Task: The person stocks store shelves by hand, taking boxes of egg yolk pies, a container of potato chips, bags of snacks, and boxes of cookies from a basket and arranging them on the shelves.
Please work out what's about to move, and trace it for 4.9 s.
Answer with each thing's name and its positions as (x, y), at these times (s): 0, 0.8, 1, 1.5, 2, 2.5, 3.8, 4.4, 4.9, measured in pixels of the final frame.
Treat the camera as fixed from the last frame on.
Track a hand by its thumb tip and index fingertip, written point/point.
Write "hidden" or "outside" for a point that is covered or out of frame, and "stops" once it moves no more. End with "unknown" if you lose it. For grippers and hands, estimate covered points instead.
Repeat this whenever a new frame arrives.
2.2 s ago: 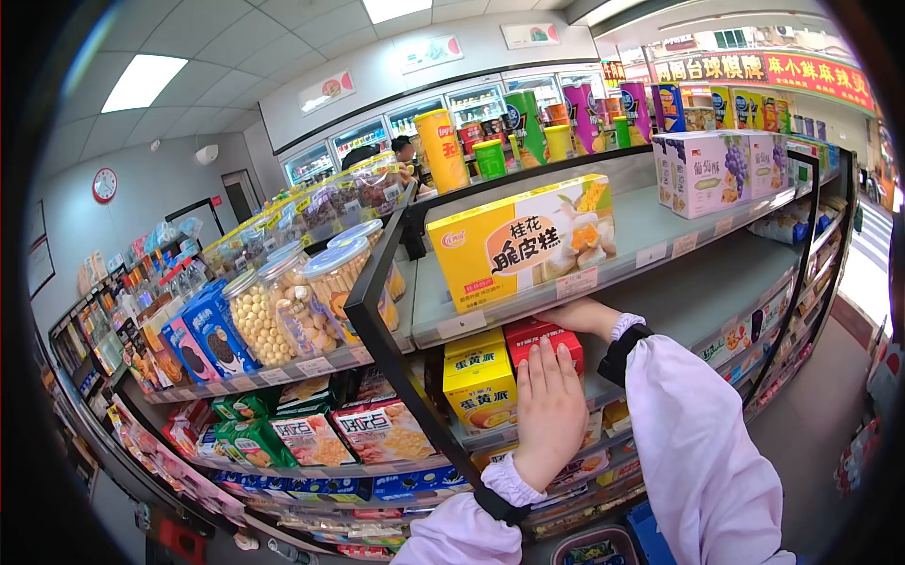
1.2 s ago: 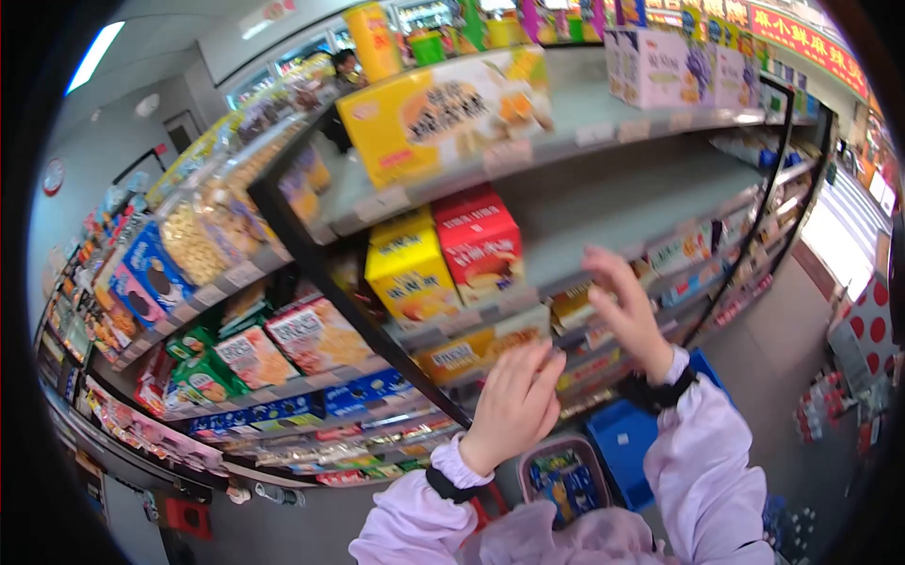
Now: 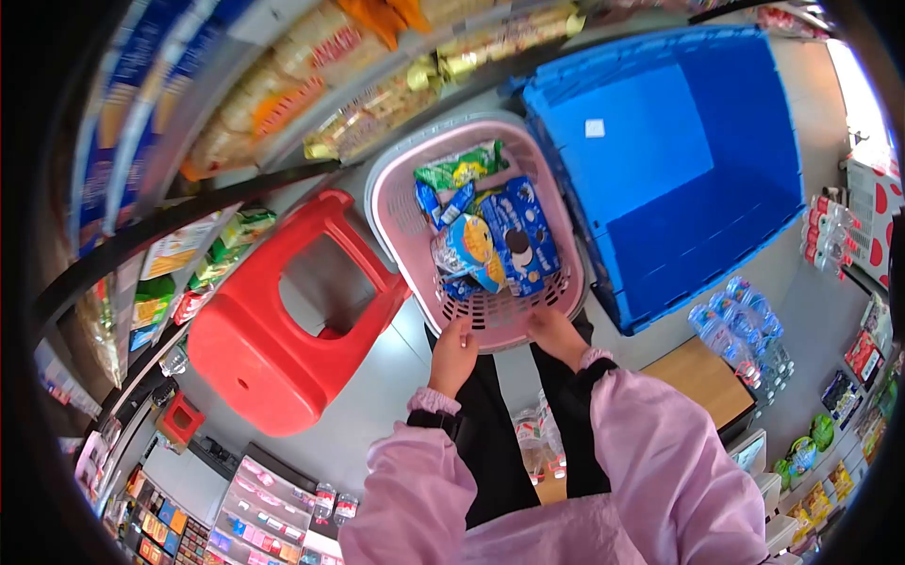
blue snack pouch with yellow top: (470, 254) (467, 234) (466, 231) (467, 232) (430, 230) (410, 393) hidden hidden hidden
left hand: (471, 334)/(468, 318) (449, 240)/(446, 226) (450, 235)/(445, 223) (460, 231)/(448, 218) (377, 265)/(396, 247) (358, 432)/(375, 392) unknown
right hand: (529, 322)/(524, 319) (478, 228)/(477, 223) (481, 265)/(486, 266) (458, 267)/(471, 258) (435, 288)/(443, 236) (442, 427)/(424, 367) unknown

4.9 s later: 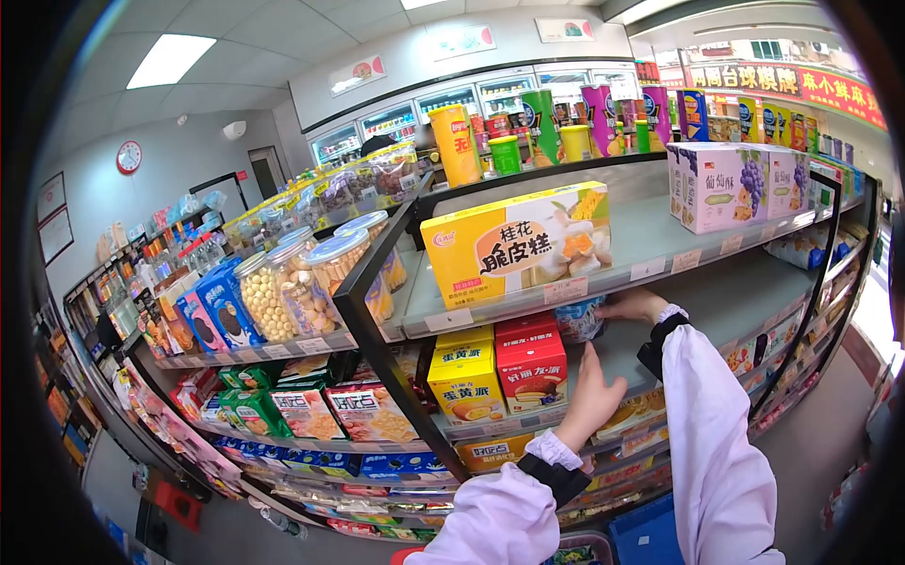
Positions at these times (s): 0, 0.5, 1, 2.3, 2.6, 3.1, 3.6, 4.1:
blue snack pouch with yellow top: (578, 319) (595, 312) stops
left hand: (617, 376)/(580, 340) (619, 362)/(581, 331) (601, 327)/(575, 301) (597, 563)/(605, 551) outside outside outside outside
right hand: (596, 319)/(592, 287) (611, 312)/(610, 283) (618, 313)/(615, 285) (658, 554)/(649, 546) outside outside outside outside

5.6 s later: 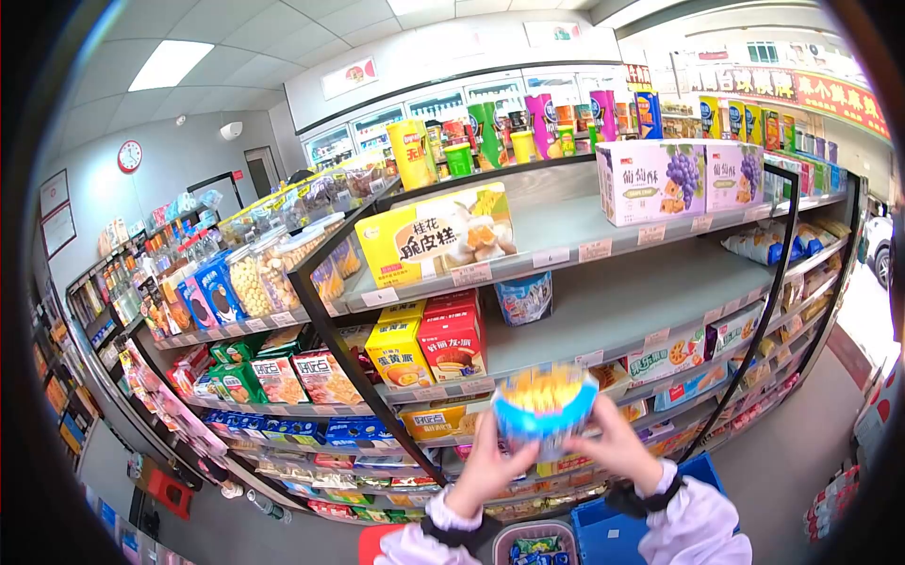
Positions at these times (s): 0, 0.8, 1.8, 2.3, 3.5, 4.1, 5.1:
blue snack pouch with yellow top: (544, 410) (528, 308) stops
blue Oreo box: outside outside outside outside outside outside (521, 562)
blue Oreo box: outside outside outside outside outside outside (540, 557)
left hand: (537, 444)/(508, 401) (524, 330)/(500, 310) (514, 526)/(510, 508) outside outside outside outside
right hand: (564, 444)/(573, 396) (549, 318)/(563, 296) (563, 524)/(560, 509) outside outside outside (536, 561)/(542, 559)

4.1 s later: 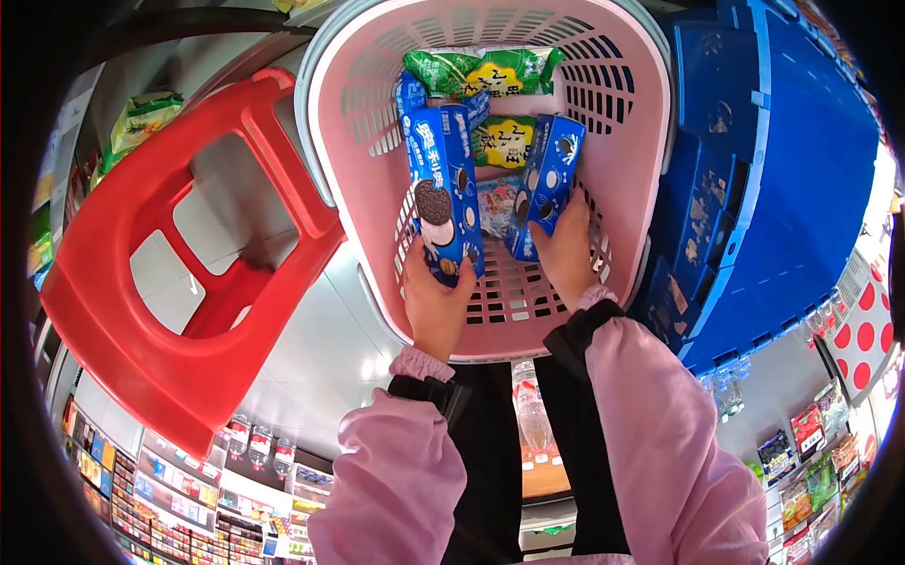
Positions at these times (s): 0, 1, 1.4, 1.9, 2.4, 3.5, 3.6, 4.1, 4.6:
blue snack pouch with yellow top: (496, 205) (496, 205) (510, 204) (514, 218) (479, 336) hidden hidden hidden hidden
blue Oreo box: (443, 191) (440, 146) (445, 155) (445, 155) (445, 155) hidden hidden hidden hidden
blue Oreo box: (546, 184) (501, 129) (505, 130) (505, 130) (505, 130) hidden hidden hidden hidden
left hand: (468, 263)/(424, 241) (447, 215)/(412, 192) (489, 250)/(483, 233) (488, 235)/(488, 235) (444, 290)/(483, 277) unknown
right hand: (533, 223)/(571, 190) (495, 157)/(509, 136) (530, 218)/(534, 204) (526, 246)/(535, 210) (508, 386)/(492, 352) unknown

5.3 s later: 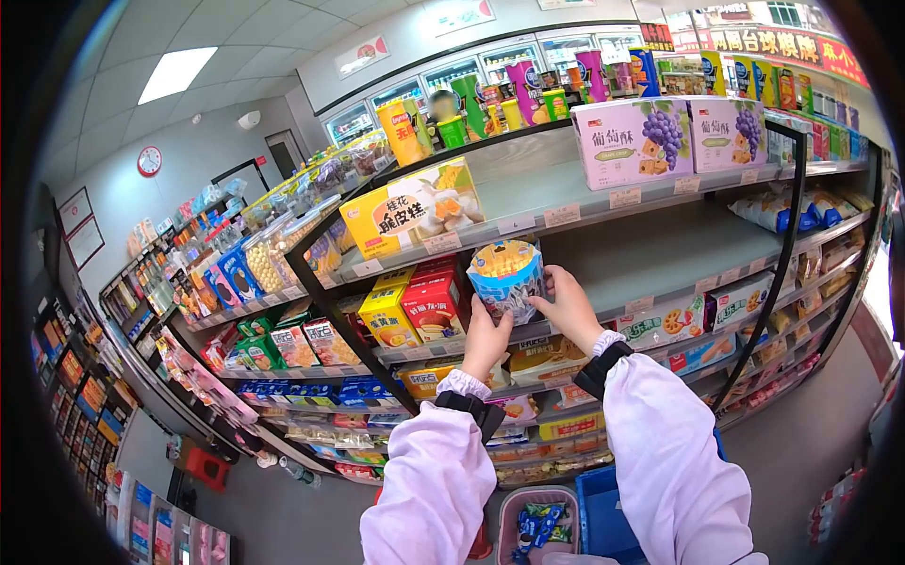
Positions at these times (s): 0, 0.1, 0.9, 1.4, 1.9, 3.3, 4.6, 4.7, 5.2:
left hand: (510, 313)/(474, 290) (511, 316)/(476, 291) (501, 322)/(481, 290) (503, 323)/(482, 296) (538, 464)/(541, 450) (513, 558)/(516, 553) (536, 543)/(532, 535) stops
right hand: (534, 301)/(548, 271) (535, 301)/(547, 271) (546, 313)/(552, 279) (555, 316)/(553, 283) (578, 466)/(571, 457) (543, 563)/(542, 562) (539, 532)/(547, 531) (538, 530)/(547, 531) (535, 544)/(543, 544)

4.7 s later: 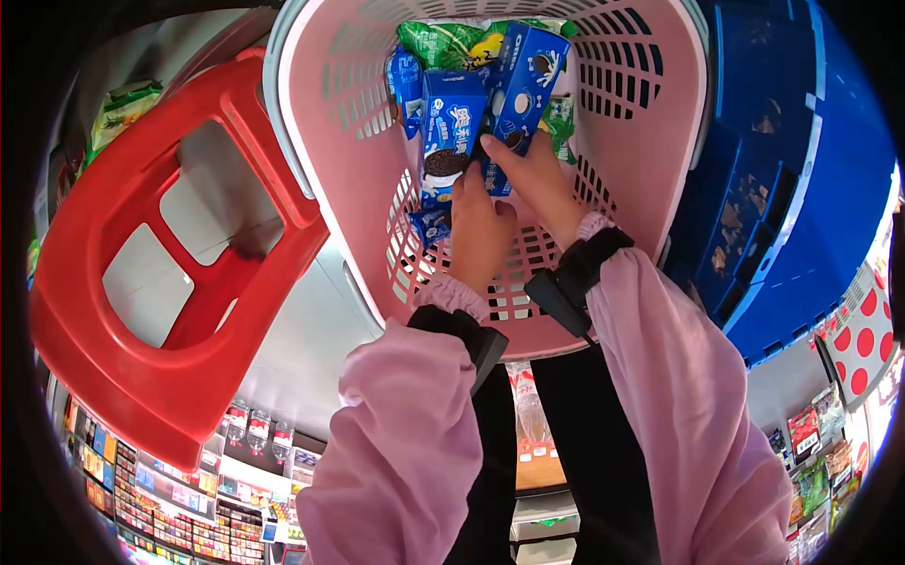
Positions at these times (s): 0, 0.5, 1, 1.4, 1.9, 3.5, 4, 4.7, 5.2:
blue Oreo box: (519, 105) (506, 141) (506, 154) (495, 151) (489, 163) hidden hidden hidden hidden
left hand: (495, 200)/(472, 158) (497, 216)/(467, 177) (499, 213)/(466, 185) (506, 209)/(475, 191) (512, 202)/(473, 196) unknown
right hand: (485, 145)/(509, 135) (481, 201)/(503, 183) (548, 147)/(555, 167) (571, 143)/(557, 143) (602, 146)/(593, 154) unknown

